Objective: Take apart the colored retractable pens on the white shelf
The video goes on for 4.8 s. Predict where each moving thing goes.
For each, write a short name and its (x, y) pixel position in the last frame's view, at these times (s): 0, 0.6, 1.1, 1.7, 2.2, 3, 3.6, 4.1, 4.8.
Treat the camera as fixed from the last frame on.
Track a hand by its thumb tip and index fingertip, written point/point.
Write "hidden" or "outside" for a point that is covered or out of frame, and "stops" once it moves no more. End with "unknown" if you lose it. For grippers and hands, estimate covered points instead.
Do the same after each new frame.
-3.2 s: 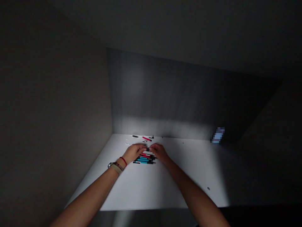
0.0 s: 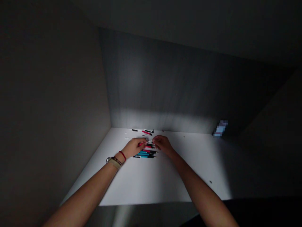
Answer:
pink retractable pen (first): (142, 143) (139, 135) (143, 145) (134, 130) (142, 134) (148, 139) (147, 139) (150, 138) (147, 138)
left hand: (146, 143)/(146, 146) (140, 135)/(142, 137) (148, 144)/(146, 149) (134, 130)/(136, 130) (143, 134)/(141, 133) (146, 139)/(145, 138) (145, 138)/(145, 139) (145, 138)/(144, 141) (144, 137)/(142, 144)
right hand: (153, 140)/(153, 141) (155, 140)/(156, 135) (151, 141)/(150, 143) (151, 144)/(151, 142) (151, 140)/(150, 142) (154, 136)/(153, 145) (154, 136)/(156, 145) (155, 136)/(156, 145) (154, 138)/(154, 143)

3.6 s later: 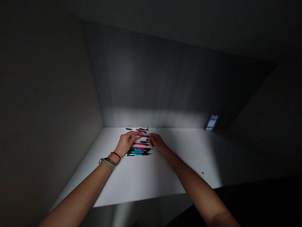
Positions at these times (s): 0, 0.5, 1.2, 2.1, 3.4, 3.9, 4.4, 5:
pink retractable pen (first): (142, 136) (144, 135) (141, 136) (140, 136) (135, 130) (141, 138) (129, 134) (132, 133)
left hand: (139, 136)/(139, 137) (138, 136)/(138, 138) (138, 134)/(136, 142) (139, 137)/(138, 140) (132, 130)/(133, 136) (141, 136)/(139, 143) (130, 130)/(132, 135) (126, 128)/(130, 127)
right hand: (149, 133)/(150, 142) (149, 133)/(151, 142) (148, 135)/(149, 140) (149, 134)/(151, 140) (146, 138)/(146, 137) (146, 136)/(146, 138) (147, 137)/(148, 139) (146, 144)/(146, 144)

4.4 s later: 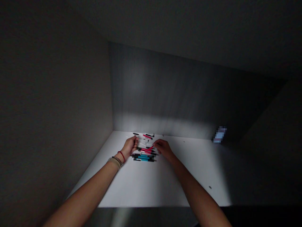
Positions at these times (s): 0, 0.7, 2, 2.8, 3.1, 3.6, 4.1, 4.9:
pink retractable pen (second): (147, 149) (147, 150) (150, 145) (148, 145) (148, 145) (146, 141) (150, 142) (148, 144)
left hand: (138, 135)/(138, 140) (135, 133)/(138, 132) (146, 144)/(146, 146) (148, 147)/(147, 145) (146, 143)/(144, 150) (146, 143)/(145, 144) (147, 145)/(148, 141) (149, 147)/(152, 140)
right hand: (153, 144)/(154, 146) (151, 150)/(151, 151) (155, 141)/(157, 147) (156, 141)/(158, 148) (158, 142)/(160, 147) (158, 140)/(157, 141) (156, 141)/(156, 147) (155, 142)/(154, 150)

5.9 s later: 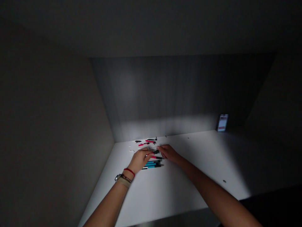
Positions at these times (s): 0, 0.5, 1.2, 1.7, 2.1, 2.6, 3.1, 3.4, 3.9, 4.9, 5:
left hand: (154, 154)/(154, 156) (152, 154)/(154, 153) (152, 153)/(153, 153) (153, 154)/(153, 155) (152, 151)/(152, 157) (153, 152)/(152, 158) (153, 153)/(153, 155) (153, 153)/(153, 155) (148, 149)/(148, 148) (149, 149)/(149, 151) (149, 149)/(149, 151)
right hand: (157, 147)/(163, 157) (157, 149)/(159, 153) (156, 150)/(158, 156) (156, 151)/(156, 154) (156, 151)/(154, 151) (156, 151)/(155, 151) (156, 151)/(155, 151) (156, 151)/(155, 150) (158, 154)/(158, 153) (170, 142)/(173, 149) (168, 144)/(174, 152)

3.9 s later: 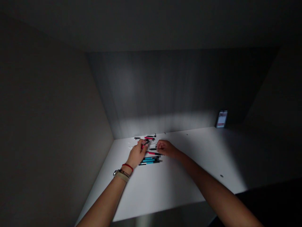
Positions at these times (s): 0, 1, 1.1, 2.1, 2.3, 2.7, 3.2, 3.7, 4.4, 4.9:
pink retractable pen (second): (144, 145) (147, 145) (147, 145) (150, 151) (150, 151) (150, 150) (151, 150) (150, 151) (146, 149) (144, 146)
black pen grip (second): hidden hidden hidden (154, 149) (154, 149) (155, 149) (156, 148) (155, 149) (161, 140) (159, 144)
left hand: (147, 145)/(147, 145) (148, 145)/(148, 148) (148, 145)/(148, 147) (153, 152)/(152, 150) (153, 152)/(151, 152) (154, 150)/(153, 154) (153, 151)/(152, 155) (152, 152)/(152, 155) (149, 149)/(149, 153) (145, 146)/(147, 148)
right hand: (156, 150)/(157, 149) (169, 138)/(171, 145) (167, 140)/(172, 148) (156, 148)/(159, 149) (155, 147)/(158, 149) (154, 147)/(156, 149) (155, 149)/(157, 148) (156, 148)/(157, 148) (162, 137)/(164, 138) (159, 143)/(160, 142)

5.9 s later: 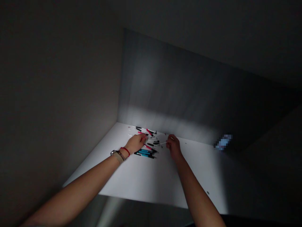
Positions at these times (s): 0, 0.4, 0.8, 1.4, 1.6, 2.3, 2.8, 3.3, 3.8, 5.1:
pink retractable pen (second): (143, 138) (144, 134) (146, 135) (151, 142) (151, 142) (160, 147) (161, 139) stops
left hand: (147, 137)/(146, 141) (146, 132)/(147, 135) (147, 131)/(147, 133) (153, 145)/(153, 147) (154, 146)/(152, 148) (153, 142)/(151, 148) (150, 138)/(148, 144) (151, 146)/(148, 149) (153, 147)/(150, 150) (147, 147)/(149, 146)
right hand: (166, 139)/(168, 138) (159, 140)/(161, 142) (157, 140)/(156, 142) (159, 139)/(160, 140) (159, 140)/(160, 138) (162, 138)/(162, 138) (161, 139)/(163, 138) (152, 146)/(153, 145) (153, 146)/(155, 146) (154, 152)/(156, 152)

